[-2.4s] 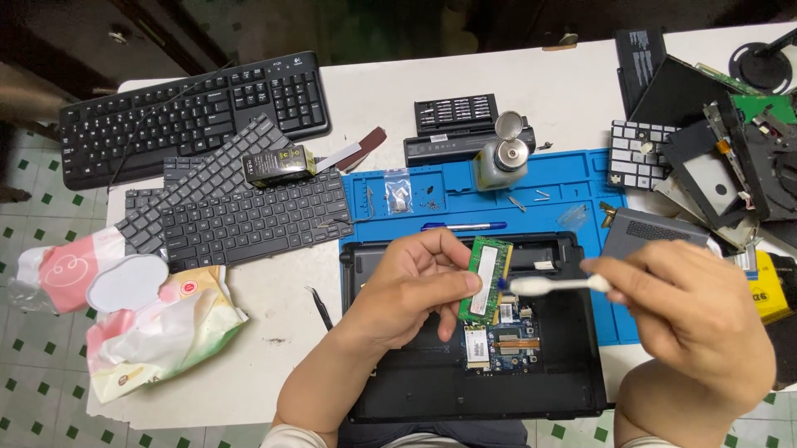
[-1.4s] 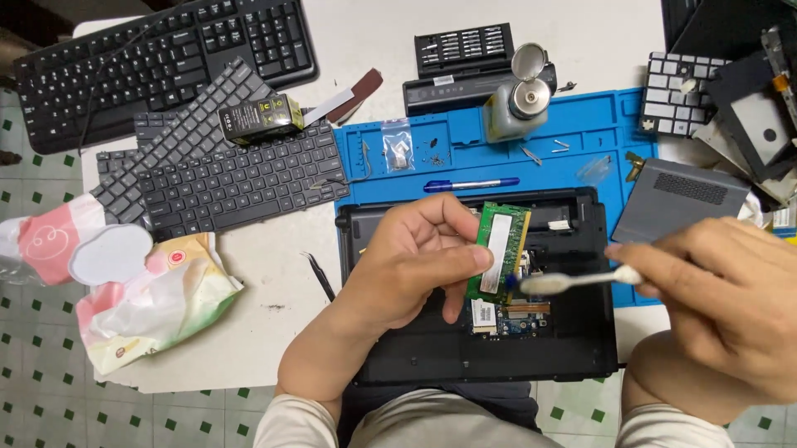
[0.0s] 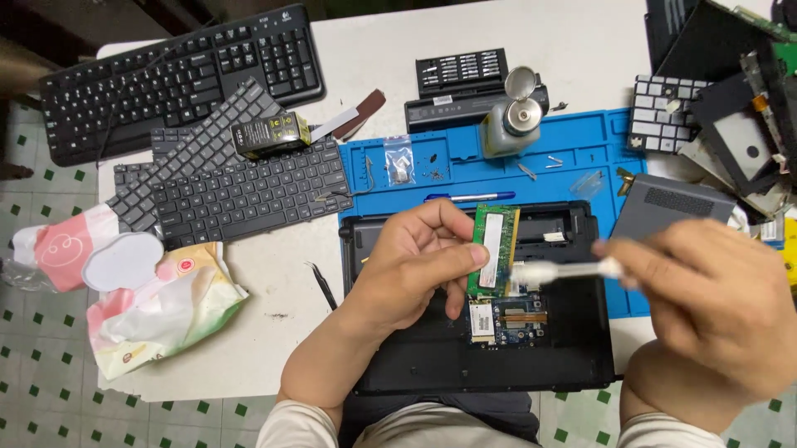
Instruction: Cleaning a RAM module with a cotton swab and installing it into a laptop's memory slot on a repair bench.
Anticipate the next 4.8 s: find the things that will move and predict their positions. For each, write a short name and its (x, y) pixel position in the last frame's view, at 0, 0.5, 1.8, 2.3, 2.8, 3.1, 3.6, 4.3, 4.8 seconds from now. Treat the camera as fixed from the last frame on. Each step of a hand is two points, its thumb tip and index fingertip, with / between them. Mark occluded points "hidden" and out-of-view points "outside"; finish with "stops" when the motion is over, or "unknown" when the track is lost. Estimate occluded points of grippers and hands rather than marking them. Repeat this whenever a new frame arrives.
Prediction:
green RAM module with long white label: (493, 250) (502, 235) (506, 244) (531, 292) (519, 316) (506, 322) (488, 321) (497, 320) (508, 311)
white and blue toothbrush: (605, 268) (641, 211) (618, 215) (579, 260) (575, 304) (580, 335) (585, 320) (616, 290) (616, 290)
left hand: (483, 253)/(467, 244) (494, 244)/(513, 215) (503, 250)/(523, 232) (524, 286)/(551, 275) (507, 339)/(511, 335) (498, 334)/(502, 354) (480, 337)/(489, 348) (481, 335)/(493, 353) (490, 327)/(505, 337)
right hand: (637, 263)/(599, 246) (634, 242)/(617, 180) (624, 229)/(621, 209) (544, 279)/(537, 251) (540, 316)/(548, 323) (587, 350)/(581, 335) (589, 336)/(593, 326) (627, 296)/(633, 281) (529, 323)/(517, 320)

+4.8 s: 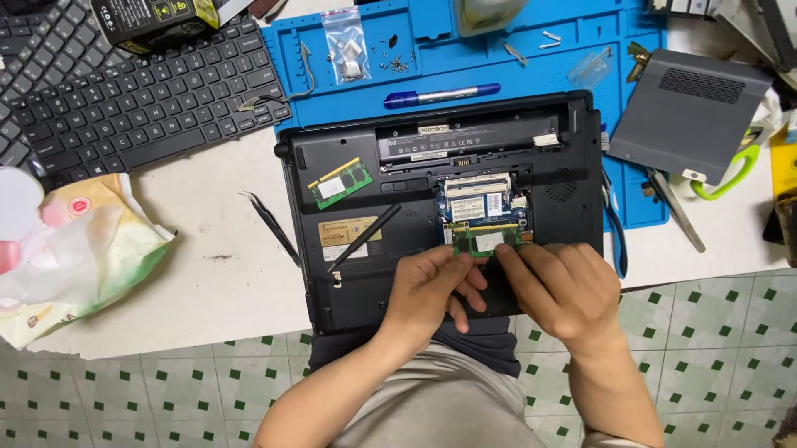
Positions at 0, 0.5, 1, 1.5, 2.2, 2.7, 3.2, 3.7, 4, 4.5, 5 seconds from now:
green RAM module with long white label: (487, 240) (484, 213) (478, 209) stops
left hand: (466, 258)/(484, 268) (476, 272)/(476, 260) (440, 231)/(461, 215) (439, 227)/(463, 215) (439, 223)/(461, 217) (440, 221)/(460, 212) (441, 240)/(455, 218) (447, 245)/(460, 216) (456, 243)/(458, 217) (463, 245)/(456, 217) (463, 244)/(454, 217)
right hand: (511, 253)/(497, 251) (503, 218)/(501, 228) (493, 215)/(496, 225) (495, 211)/(496, 221) (492, 211)/(494, 216) (496, 209)/(487, 208) (504, 208)/(506, 199) (506, 212)/(514, 200) (514, 238)/(515, 216) (509, 240)/(507, 211) (502, 241)/(502, 211)

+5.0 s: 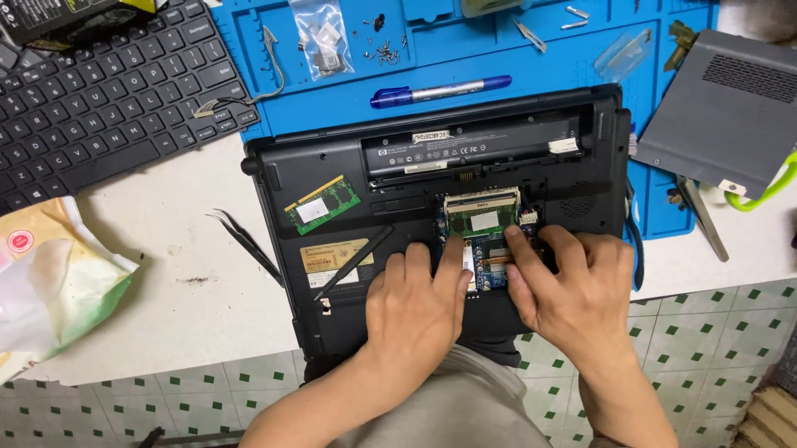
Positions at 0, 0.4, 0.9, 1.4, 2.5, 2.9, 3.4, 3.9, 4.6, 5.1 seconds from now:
green RAM module with small white label: (321, 204) (321, 204) (327, 206) (333, 210) (490, 267) (490, 244) (484, 220) (482, 211) stops
left hand: (465, 269)/(456, 238) (459, 275)/(454, 250) (317, 231)/(283, 203) (326, 232)/(309, 228) (469, 277)/(471, 254) (447, 268)/(452, 255) (453, 240)/(460, 235) (444, 240)/(456, 230) (442, 238)/(458, 227) (439, 234)/(458, 223)
right hand: (510, 267)/(510, 231) (524, 267)/(521, 230) (539, 285)/(534, 263) (530, 300)/(525, 288) (519, 282)/(512, 294) (518, 259)/(515, 268) (511, 232)/(508, 245) (509, 227)/(508, 237) (507, 220)/(506, 232) (509, 229)/(504, 224)

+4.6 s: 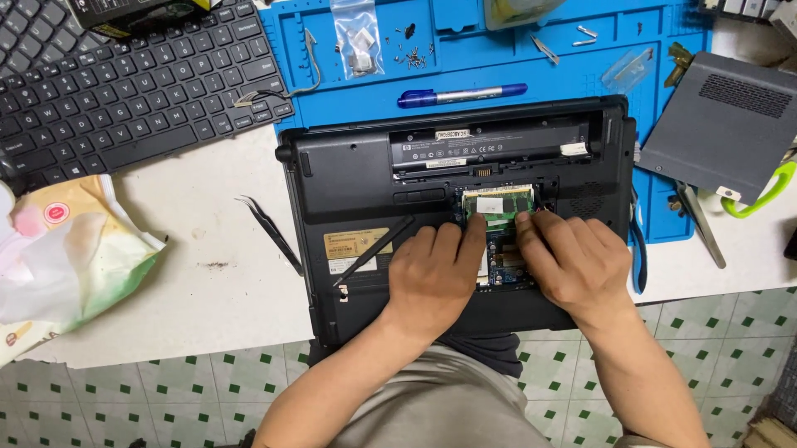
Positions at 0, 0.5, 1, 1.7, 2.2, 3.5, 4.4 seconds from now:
left hand: (463, 231)/(478, 223) (460, 228)/(477, 219) (461, 232)/(477, 220) (473, 243)/(474, 222) (479, 244)/(470, 222) (457, 298)/(453, 248) (370, 298)/(374, 291)
right hand: (524, 217)/(523, 229) (525, 226)/(520, 222) (554, 231)/(537, 213) (537, 239)/(520, 220) (546, 235)/(531, 215) (617, 265)/(614, 241) (570, 273)/(561, 261)

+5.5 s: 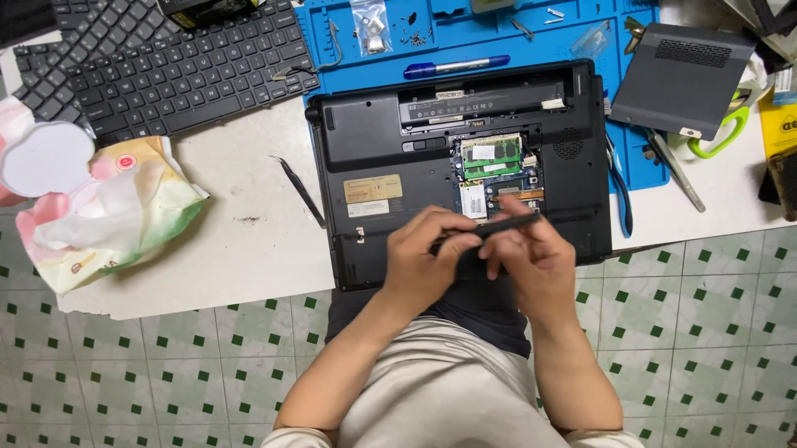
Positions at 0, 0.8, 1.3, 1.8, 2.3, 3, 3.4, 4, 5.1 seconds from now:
black precision screwdriver: (492, 229) (587, 212) (543, 236) (542, 250) (542, 268) (568, 264) (588, 227) (581, 228) (580, 215)
left hand: (480, 232)/(473, 224) (453, 223)/(463, 215) (479, 231)/(486, 236) (468, 236)/(483, 246) (484, 244)/(487, 257) (504, 244)/(503, 226) (419, 218)/(413, 196) (396, 213)/(401, 197) (402, 212)/(409, 197)
right hand: (498, 244)/(504, 209) (579, 210)/(603, 189) (535, 234)/(561, 223) (540, 249)/(597, 213) (534, 268)/(601, 255) (564, 260)/(637, 258) (583, 221)/(643, 229) (570, 220)/(635, 228) (550, 207)/(605, 201)

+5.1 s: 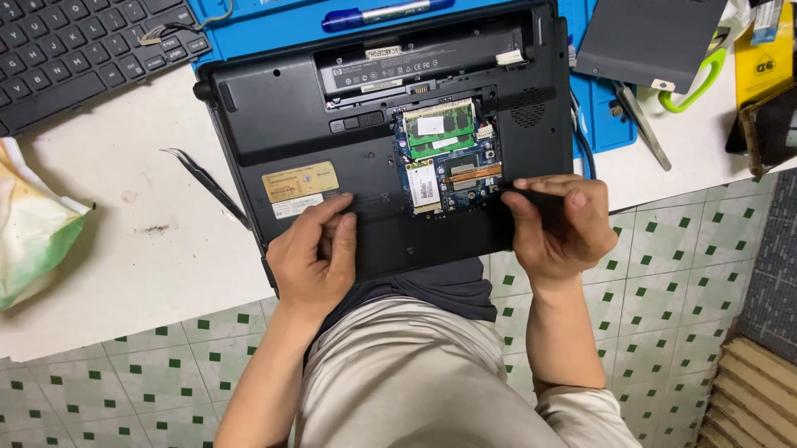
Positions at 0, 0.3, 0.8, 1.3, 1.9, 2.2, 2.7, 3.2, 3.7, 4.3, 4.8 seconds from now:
black precision screwdriver: (548, 197) (551, 198) (537, 244) (620, 212) (579, 191) (576, 192) (575, 193) (584, 194) (591, 189) (575, 213) (562, 235)
small silver screwdriver bit: hidden hidden hidden hidden outside outside (517, 8) (531, 97) (548, 201) (508, 229) (496, 241)
left hand: (342, 215)/(348, 197) (344, 215)/(348, 197) (470, 263)/(466, 232) (404, 205)/(413, 225) outside (396, 7)/outside outside outside (534, 212)/(552, 215) (491, 233)/(512, 230) (487, 239)/(502, 217)
right hand: (514, 192)/(577, 191) (523, 197)/(572, 195) (529, 243)/(600, 235) (617, 210)/(685, 213) (574, 189)/(637, 178) (569, 189)/(633, 178) (566, 194)/(631, 179) (578, 193)/(641, 181) (604, 189)/(650, 170) (575, 212)/(639, 194) (553, 237)/(631, 227)

